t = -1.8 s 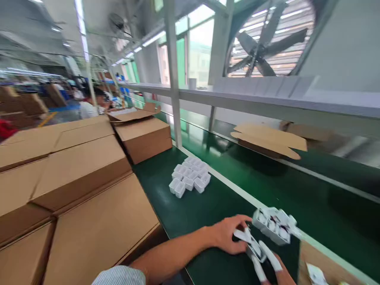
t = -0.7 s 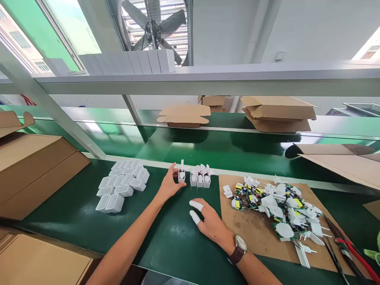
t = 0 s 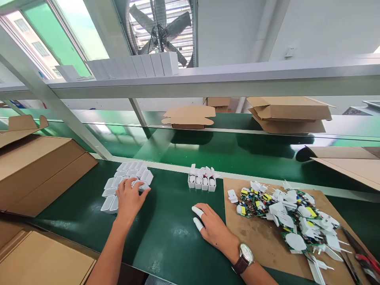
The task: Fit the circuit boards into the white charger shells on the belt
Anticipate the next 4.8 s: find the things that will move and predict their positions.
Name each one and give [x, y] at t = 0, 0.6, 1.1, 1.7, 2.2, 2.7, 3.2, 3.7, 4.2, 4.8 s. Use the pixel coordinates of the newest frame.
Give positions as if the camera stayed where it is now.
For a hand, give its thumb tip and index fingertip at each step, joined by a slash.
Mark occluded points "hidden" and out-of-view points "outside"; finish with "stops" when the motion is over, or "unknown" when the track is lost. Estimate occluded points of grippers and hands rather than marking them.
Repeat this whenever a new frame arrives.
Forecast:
white charger shell: [140, 187] [188, 194] [183, 199] [190, 202] [194, 203] stops
circuit board with plug cap: hidden [241, 210] [212, 211] [205, 211] [203, 203] [199, 202] stops
left hand: [145, 186]/[143, 184] [189, 200]/[187, 203] [182, 204]/[185, 196] [189, 211]/[191, 188] [195, 209]/[194, 188] [196, 211]/[197, 192] [196, 212]/[197, 191] [198, 211]/[198, 192] [197, 211]/[199, 191] [197, 211]/[196, 189]
right hand: [198, 217]/[189, 209] [248, 211]/[240, 208] [223, 213]/[216, 206] [213, 215]/[202, 200] [208, 211]/[202, 196] stops

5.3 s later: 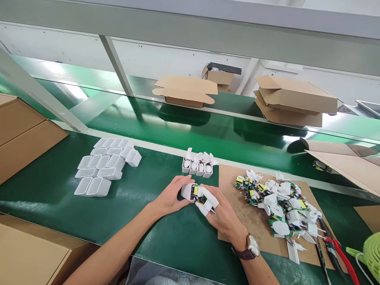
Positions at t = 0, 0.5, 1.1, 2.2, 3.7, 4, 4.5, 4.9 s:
white charger shell: [186, 192] [185, 193] [188, 197] [188, 194] [194, 204] hidden hidden hidden
circuit board with plug cap: [197, 192] [196, 193] [197, 196] [187, 188] [189, 185] [197, 183] hidden hidden
left hand: [191, 199]/[194, 180] [191, 200]/[194, 180] [192, 200]/[196, 181] [183, 190]/[184, 172] [184, 189]/[182, 167] [196, 208]/[189, 177] [199, 208]/[191, 183] [185, 189]/[179, 171]
right hand: [202, 202]/[200, 186] [202, 202]/[200, 186] [199, 204]/[197, 187] [194, 199]/[188, 188] [194, 199]/[188, 191] [199, 192]/[192, 188] [197, 193]/[190, 194] [207, 190]/[200, 184]

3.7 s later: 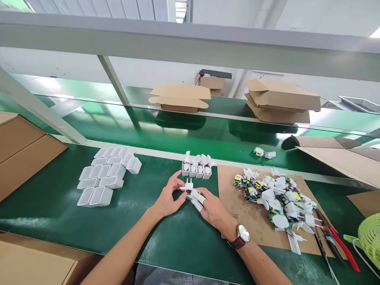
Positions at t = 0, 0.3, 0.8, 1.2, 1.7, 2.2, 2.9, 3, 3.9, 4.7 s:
row of assembled white chargers: [197, 167] [197, 167] [197, 167] [197, 167] [193, 167] [193, 138] [184, 137] stops
white charger shell: [194, 195] [211, 247] [202, 265] hidden [173, 179] [175, 132] [157, 137] stops
circuit board with plug cap: [189, 188] [197, 184] hidden hidden hidden hidden hidden hidden hidden hidden
white charger shell: [134, 165] [134, 165] [134, 165] [134, 165] [134, 165] [134, 165] [134, 164] [135, 165] [181, 180] [181, 180]
circuit board with plug cap: [263, 153] [263, 153] [263, 153] [263, 153] [263, 153] [263, 153] [213, 155] [209, 185] [195, 191] [194, 181]
left hand: [185, 191]/[181, 170] [198, 209]/[189, 179] [200, 208]/[191, 184] [186, 191]/[179, 174] [181, 172]/[174, 156] [185, 142]/[179, 131] [134, 166]/[132, 167] [138, 169]/[138, 171] [185, 192]/[180, 168] [182, 188]/[180, 167]
right hand: [196, 201]/[189, 193] [200, 193]/[193, 190] [198, 194]/[191, 196] [207, 190]/[200, 186] [205, 177]/[207, 166] [203, 145]/[204, 137] [212, 155]/[207, 150] [205, 168]/[198, 167] [202, 191]/[196, 179] [204, 190]/[200, 176]

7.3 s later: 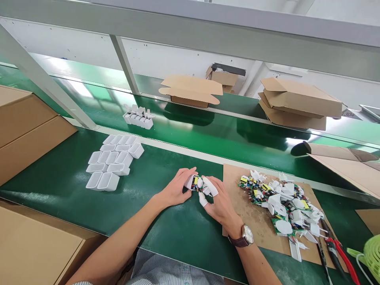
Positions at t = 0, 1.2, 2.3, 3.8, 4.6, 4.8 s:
white charger shell: [190, 182] [197, 184] [191, 182] [195, 179] [212, 169] [212, 169]
circuit board with plug cap: [198, 184] [195, 178] [189, 178] [202, 172] [214, 164] [214, 164]
left hand: [188, 188]/[197, 168] [196, 186]/[194, 171] [189, 182]/[192, 169] [196, 185]/[194, 165] [153, 149]/[151, 143] [146, 154]/[147, 154]
right hand: [204, 191]/[202, 175] [204, 191]/[195, 181] [198, 190]/[192, 180] [202, 186]/[200, 177] [199, 203]/[195, 208] unknown

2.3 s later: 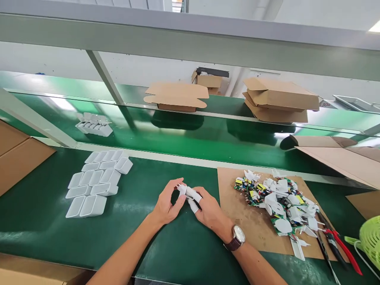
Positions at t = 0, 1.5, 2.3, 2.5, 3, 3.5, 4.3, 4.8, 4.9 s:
white charger shell: [185, 192] [189, 188] [206, 175] stops
circuit board with plug cap: [182, 188] [195, 180] [207, 170] stops
white charger shell: [124, 165] [124, 165] [124, 162] [124, 162] [178, 183] stops
circuit board with plug cap: hidden hidden hidden hidden [244, 186] [239, 185] [200, 206] stops
bunch of circuit boards with plug caps: hidden hidden hidden hidden [305, 167] [305, 167] [278, 157] [270, 154] [263, 153]
left hand: [182, 193]/[184, 179] [190, 194]/[186, 174] [141, 162]/[139, 156] [133, 168]/[135, 168] [182, 190]/[182, 183] [182, 195]/[184, 183] [181, 194]/[183, 184] stops
right hand: [193, 199]/[186, 190] [196, 196]/[193, 186] [196, 214]/[191, 221] unknown

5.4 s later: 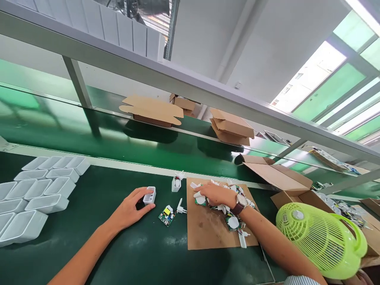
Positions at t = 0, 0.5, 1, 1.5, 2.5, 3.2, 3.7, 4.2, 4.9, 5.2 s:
white charger shell: [150, 195] [147, 195] [149, 195] [154, 201] [155, 203] [161, 204] [165, 202] stops
circuit board with plug cap: [169, 215] [167, 216] [163, 205] [165, 203] [163, 204] [161, 208] [154, 199] [156, 201] [158, 197] [158, 197]
left hand: [151, 202]/[152, 192] [150, 202]/[147, 184] [149, 205]/[150, 186] [153, 207]/[157, 190] [153, 207]/[161, 191] [156, 209]/[162, 194] [154, 204]/[152, 185] [157, 209]/[150, 182] [152, 202]/[158, 197] [152, 202]/[158, 197]
right hand: [208, 193]/[197, 195] [175, 217]/[163, 207] [171, 210]/[165, 198] [172, 210]/[170, 193] [170, 211]/[166, 195] [165, 215]/[160, 203] [162, 214]/[162, 199] [165, 211]/[159, 205] [165, 209]/[160, 200] [165, 209]/[159, 202]

